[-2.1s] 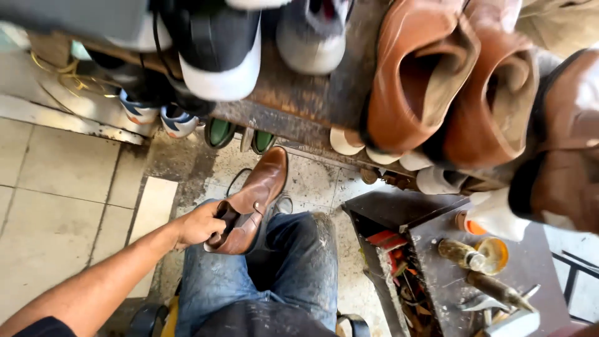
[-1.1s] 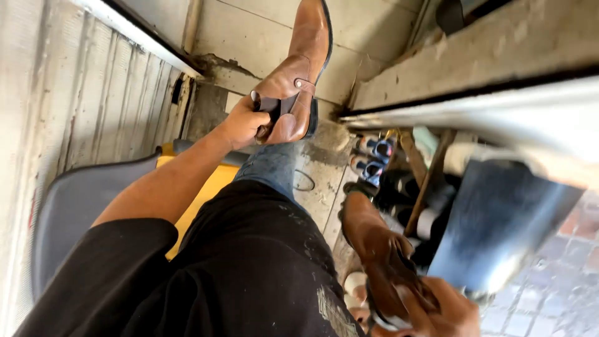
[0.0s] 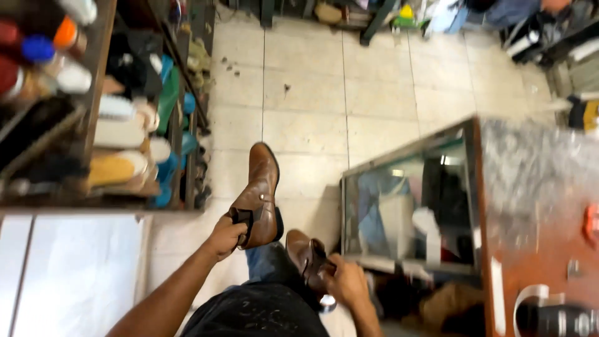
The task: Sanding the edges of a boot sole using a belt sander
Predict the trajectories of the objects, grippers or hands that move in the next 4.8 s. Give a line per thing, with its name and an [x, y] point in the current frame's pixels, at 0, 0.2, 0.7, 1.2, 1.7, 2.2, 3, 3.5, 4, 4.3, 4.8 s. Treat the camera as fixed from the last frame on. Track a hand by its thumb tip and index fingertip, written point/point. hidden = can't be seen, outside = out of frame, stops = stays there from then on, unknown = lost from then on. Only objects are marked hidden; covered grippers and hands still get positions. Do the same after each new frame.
brown leather ankle boot: [257, 198] [268, 147] [286, 44] outside outside outside outside outside outside outside outside
brown leather ankle boot: [309, 262] [329, 201] [362, 68] outside outside stops
left hand: [243, 231]/[243, 226] [256, 174]/[249, 173] [280, 63]/[277, 61] outside outside outside outside outside outside outside outside
right hand: [323, 271]/[326, 261] [342, 209]/[342, 201] [373, 79]/[376, 80] outside outside outside outside outside outside outside outside

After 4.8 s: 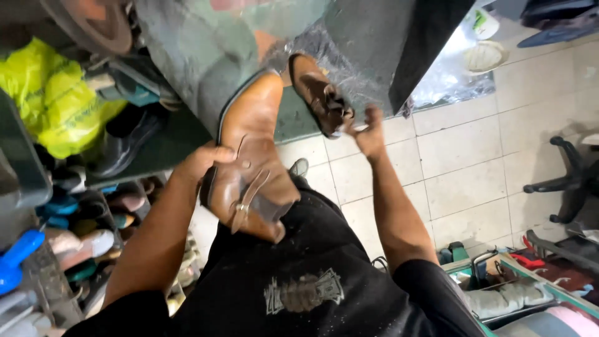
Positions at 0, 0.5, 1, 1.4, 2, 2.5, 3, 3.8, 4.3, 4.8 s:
brown leather ankle boot: [251, 159] [283, 148] [460, 157] [598, 171] outside outside outside outside outside outside
left hand: [236, 157]/[246, 145] [280, 155]/[301, 137] [445, 176]/[456, 118] [593, 203]/[597, 134] outside outside outside outside outside outside
right hand: [341, 122]/[359, 107] [303, 128]/[302, 125] [445, 155]/[462, 119] [584, 150]/[575, 136] outside outside outside outside outside outside

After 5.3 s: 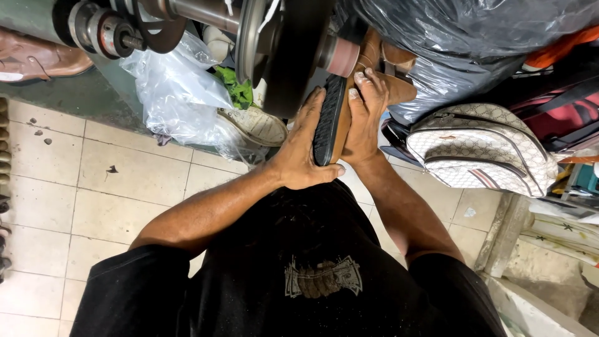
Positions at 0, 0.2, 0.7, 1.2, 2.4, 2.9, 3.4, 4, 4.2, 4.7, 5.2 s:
left hand: [342, 175]/[322, 93] [344, 178]/[323, 94] [343, 175]/[324, 96] [346, 160]/[324, 85] [344, 181]/[324, 100] [342, 178]/[325, 94] [347, 163]/[326, 85] [351, 155]/[327, 83] [349, 164]/[326, 89] [344, 183]/[329, 90] [349, 152]/[330, 81]
right hand: [334, 103]/[351, 84] [339, 103]/[352, 87] [339, 104]/[351, 86] [328, 109]/[352, 79] [324, 119]/[351, 91] [325, 120]/[348, 90] [328, 122]/[350, 83] [337, 126]/[353, 79] [335, 128]/[351, 83] [324, 126]/[354, 88] [326, 126]/[355, 80]

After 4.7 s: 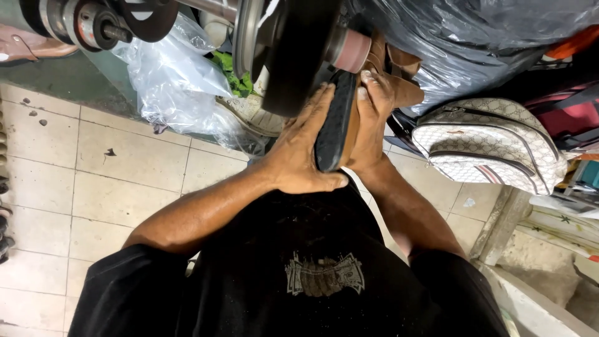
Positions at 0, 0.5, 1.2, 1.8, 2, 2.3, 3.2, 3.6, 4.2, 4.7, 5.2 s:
brown leather ankle boot: [353, 103] [351, 91] [351, 93] [347, 102] [347, 99] [346, 91] [346, 90] [347, 102] [346, 88] [342, 83] [347, 90]
left hand: [346, 185]/[334, 86] [353, 152]/[335, 74] [355, 152]/[328, 75] [344, 180]/[321, 100] [346, 171]/[320, 94] [348, 157]/[321, 83] [348, 156]/[319, 83] [343, 182]/[325, 102] [348, 144]/[321, 79] [349, 123]/[328, 65] [347, 144]/[325, 81]
right hand: [327, 124]/[361, 84] [329, 122]/[362, 73] [338, 106]/[357, 77] [320, 112]/[360, 80] [311, 108]/[356, 77] [314, 98]/[357, 72] [319, 94]/[358, 70] [313, 118]/[358, 81] [321, 87]/[354, 63] [324, 82]/[346, 59] [322, 90]/[356, 66]

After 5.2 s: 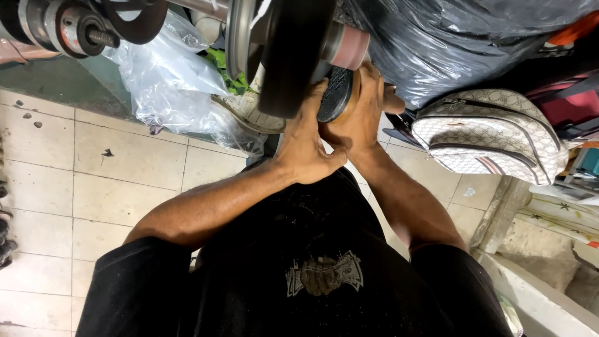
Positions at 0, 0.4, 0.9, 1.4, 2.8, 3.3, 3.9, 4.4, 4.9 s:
brown leather ankle boot: [344, 89] [344, 94] [341, 84] [341, 87] [339, 89] [339, 87] [338, 95] [335, 104] [328, 112]
left hand: [345, 144]/[321, 80] [347, 152]/[321, 87] [347, 128]/[321, 68] [346, 131]/[323, 73] [335, 138]/[322, 71] [337, 140]/[322, 67] [331, 151]/[323, 73] [334, 150]/[323, 72] [316, 154]/[314, 88]
right hand: [319, 89]/[353, 64] [320, 99]/[358, 70] [323, 86]/[344, 63] [323, 88]/[347, 63] [312, 105]/[355, 59] [318, 109]/[350, 60] [307, 115]/[335, 72] [313, 117]/[329, 65] [302, 136]/[329, 84]

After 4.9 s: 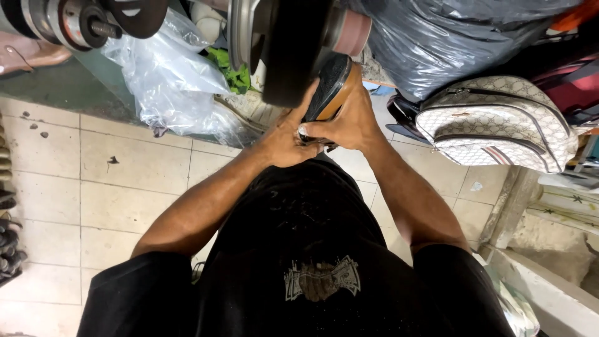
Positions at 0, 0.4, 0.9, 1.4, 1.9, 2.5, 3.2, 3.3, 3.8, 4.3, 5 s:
brown leather ankle boot: [329, 101] [331, 102] [332, 108] [329, 117] [331, 109] [330, 127] [332, 133] [333, 133] [337, 135] [335, 147] [339, 148]
left hand: [319, 144]/[315, 76] [321, 137]/[316, 76] [325, 138]/[318, 74] [320, 150]/[314, 87] [323, 145]/[316, 79] [325, 146]/[317, 71] [326, 159]/[319, 84] [330, 161]/[321, 83] [342, 151]/[321, 69] [342, 177]/[317, 90] [326, 213]/[302, 122]
right hand: [305, 126]/[330, 72] [308, 122]/[327, 64] [308, 121]/[325, 65] [308, 133]/[325, 70] [309, 125]/[319, 79] [317, 114]/[315, 90] [312, 134]/[316, 85] [314, 128]/[318, 82] [332, 100]/[318, 86] [336, 119]/[324, 80] [351, 91]/[335, 60]

